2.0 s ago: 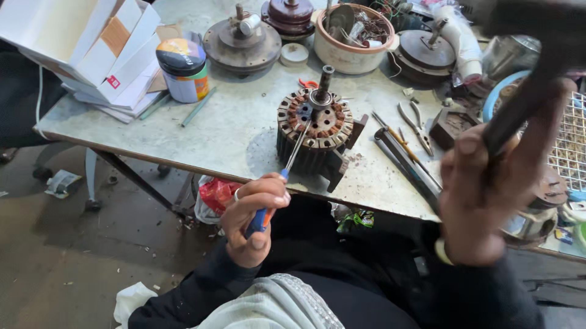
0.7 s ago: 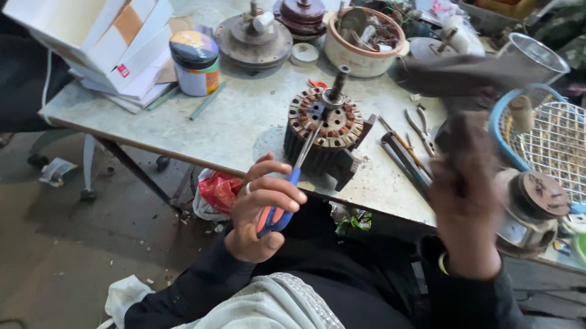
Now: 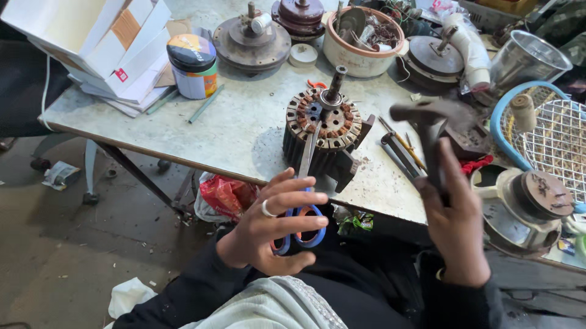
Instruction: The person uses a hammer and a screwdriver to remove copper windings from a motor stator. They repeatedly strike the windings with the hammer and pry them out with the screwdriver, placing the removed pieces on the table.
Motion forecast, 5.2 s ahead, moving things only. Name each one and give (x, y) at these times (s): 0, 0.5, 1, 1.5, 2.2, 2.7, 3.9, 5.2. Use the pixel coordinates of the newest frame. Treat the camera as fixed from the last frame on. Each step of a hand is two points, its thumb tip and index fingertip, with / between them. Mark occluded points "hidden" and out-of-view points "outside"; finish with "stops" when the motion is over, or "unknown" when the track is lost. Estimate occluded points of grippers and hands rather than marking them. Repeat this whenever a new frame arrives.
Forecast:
metal hammer: (432, 151) (394, 161) (390, 176) (390, 177) (393, 178) (402, 181) (390, 177) (457, 89)
blue and orange scissors: (301, 190) (284, 173) (294, 177) (298, 176) (307, 181) (309, 182) stops
left hand: (312, 256)/(321, 223) (265, 218)/(260, 187) (289, 217)/(279, 191) (276, 228)/(265, 197) (321, 247)/(279, 185) (330, 266)/(295, 234) (334, 241)/(290, 207) (320, 233)/(302, 211)
right hand: (419, 182)/(446, 143) (399, 188)/(398, 157) (394, 192)/(388, 167) (391, 190)/(388, 168) (393, 187)/(396, 167) (412, 202)/(414, 185) (400, 199)/(405, 179) (435, 157)/(473, 111)

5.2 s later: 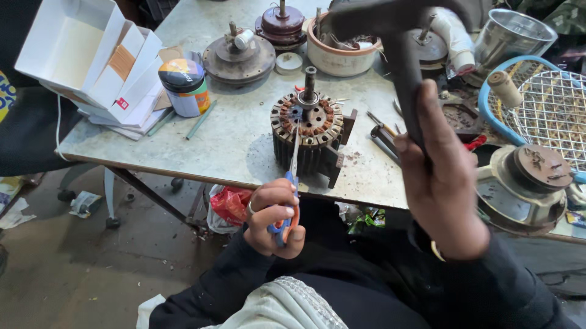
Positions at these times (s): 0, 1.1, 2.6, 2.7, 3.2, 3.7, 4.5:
metal hammer: (407, 78) (341, 124) (508, 74) (384, 136) (335, 138) (384, 164) (376, 167)
blue and orange scissors: (290, 180) (290, 177) (287, 178) (290, 179) (288, 178) (278, 191) (276, 181)
left hand: (304, 230)/(284, 210) (296, 216)/(307, 206) (292, 233)/(282, 213) (295, 232)/(288, 217) (293, 237)/(284, 213) (301, 233)/(269, 206) (272, 228)/(239, 167)
right hand: (401, 144)/(424, 96) (371, 165)/(356, 125) (430, 139)/(476, 87) (359, 166)/(362, 115) (359, 184)/(351, 144) (396, 192)/(394, 159) (385, 183)/(382, 161)

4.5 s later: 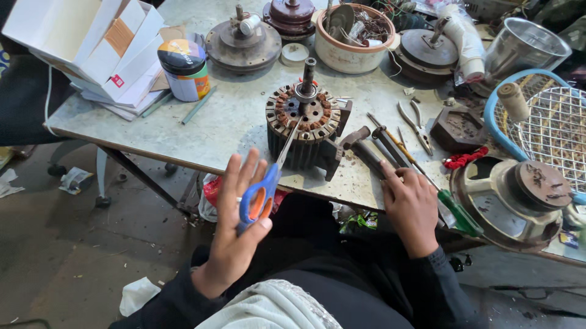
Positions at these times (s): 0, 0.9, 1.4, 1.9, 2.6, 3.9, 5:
metal hammer: (377, 166) (376, 168) (390, 176) stops
blue and orange scissors: (273, 174) (272, 180) (274, 170) (252, 165) (262, 180) (235, 127) (235, 127)
left hand: (266, 221)/(237, 156) (262, 231)/(216, 163) (282, 213)/(283, 179) (231, 187)/(245, 167) (265, 227)/(271, 185) (270, 117)/(271, 95) (279, 101)/(283, 92)
right hand: (384, 184)/(384, 161) (382, 184)/(383, 162) (313, 138)/(319, 101) (308, 140)/(317, 106) (305, 141)/(317, 106) (355, 176)/(365, 153) (351, 176)/(361, 153)

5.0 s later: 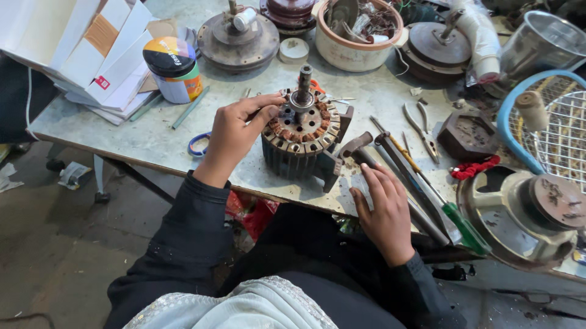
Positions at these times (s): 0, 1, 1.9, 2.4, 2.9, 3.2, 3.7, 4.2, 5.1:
motor stator with copper windings and shaft: (300, 120) (300, 120) (296, 119) (307, 119) (335, 143) (350, 193) (369, 233) (370, 240) (399, 109)
left hand: (275, 109)/(279, 98) (278, 108)/(279, 100) (249, 98)/(267, 103) (315, 117)/(308, 87) (331, 138)/(323, 113) (365, 244)/(366, 224) (361, 284)/(385, 295) (365, 287)/(394, 296) (304, 203)/(299, 171)
right hand: (353, 190)/(365, 165) (357, 192)/(368, 169) (357, 193)/(367, 170) (362, 192)/(371, 170) (366, 194)/(375, 173) (376, 200)/(381, 179) (430, 235)/(359, 224) (434, 238)/(360, 221) (438, 132)/(408, 107)

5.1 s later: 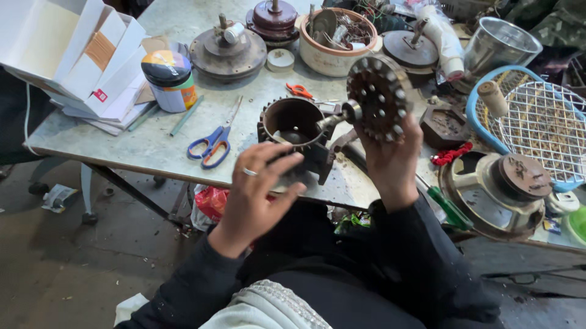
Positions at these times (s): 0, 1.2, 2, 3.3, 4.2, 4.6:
motor stator with copper windings and shaft: (377, 99) (303, 117) (294, 124) (254, 87) (291, 109) (294, 122)
long screwdriver with green handle and yellow sleeve: (423, 183) (423, 183) (418, 159) (408, 190) (390, 196) (373, 205)
dark finned motor housing: (293, 131) (301, 150) (295, 157) stops
left hand: (302, 185)/(297, 155) (302, 153)/(290, 99) (316, 166)/(269, 117) (224, 74)/(251, 70) (302, 139)/(286, 88) (310, 159)/(295, 91)
right hand: (412, 117)/(385, 98) (411, 189)/(417, 171) (431, 180)/(431, 166) (416, 243)/(408, 217) (396, 247)/(393, 219) (387, 257)/(385, 228)

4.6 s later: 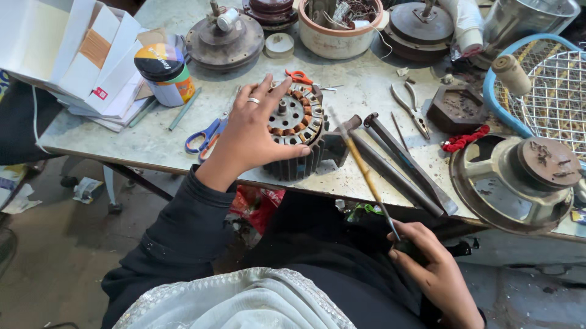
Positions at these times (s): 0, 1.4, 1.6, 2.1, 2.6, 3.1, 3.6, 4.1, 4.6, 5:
long screwdriver with green handle and yellow sleeve: (378, 199) (403, 201) (396, 200) (378, 201) (369, 204) (386, 200) (383, 201) (381, 209) (383, 216) (380, 212)
left hand: (307, 153)/(288, 80) (310, 159)/(297, 84) (298, 164)/(295, 89) (304, 154)/(299, 84) (305, 156)/(291, 84) (308, 97)/(301, 76) (323, 78)/(310, 85) (319, 81)/(312, 90) (320, 81)/(315, 89) (320, 82)/(311, 97)
right hand: (391, 255)/(391, 224) (451, 269)/(439, 225) (452, 270)/(438, 227) (422, 263)/(404, 216) (393, 258)/(391, 223) (442, 285)/(419, 217) (413, 267)/(410, 217) (409, 269)/(412, 234) (402, 265)/(409, 237) (392, 253)/(400, 231)

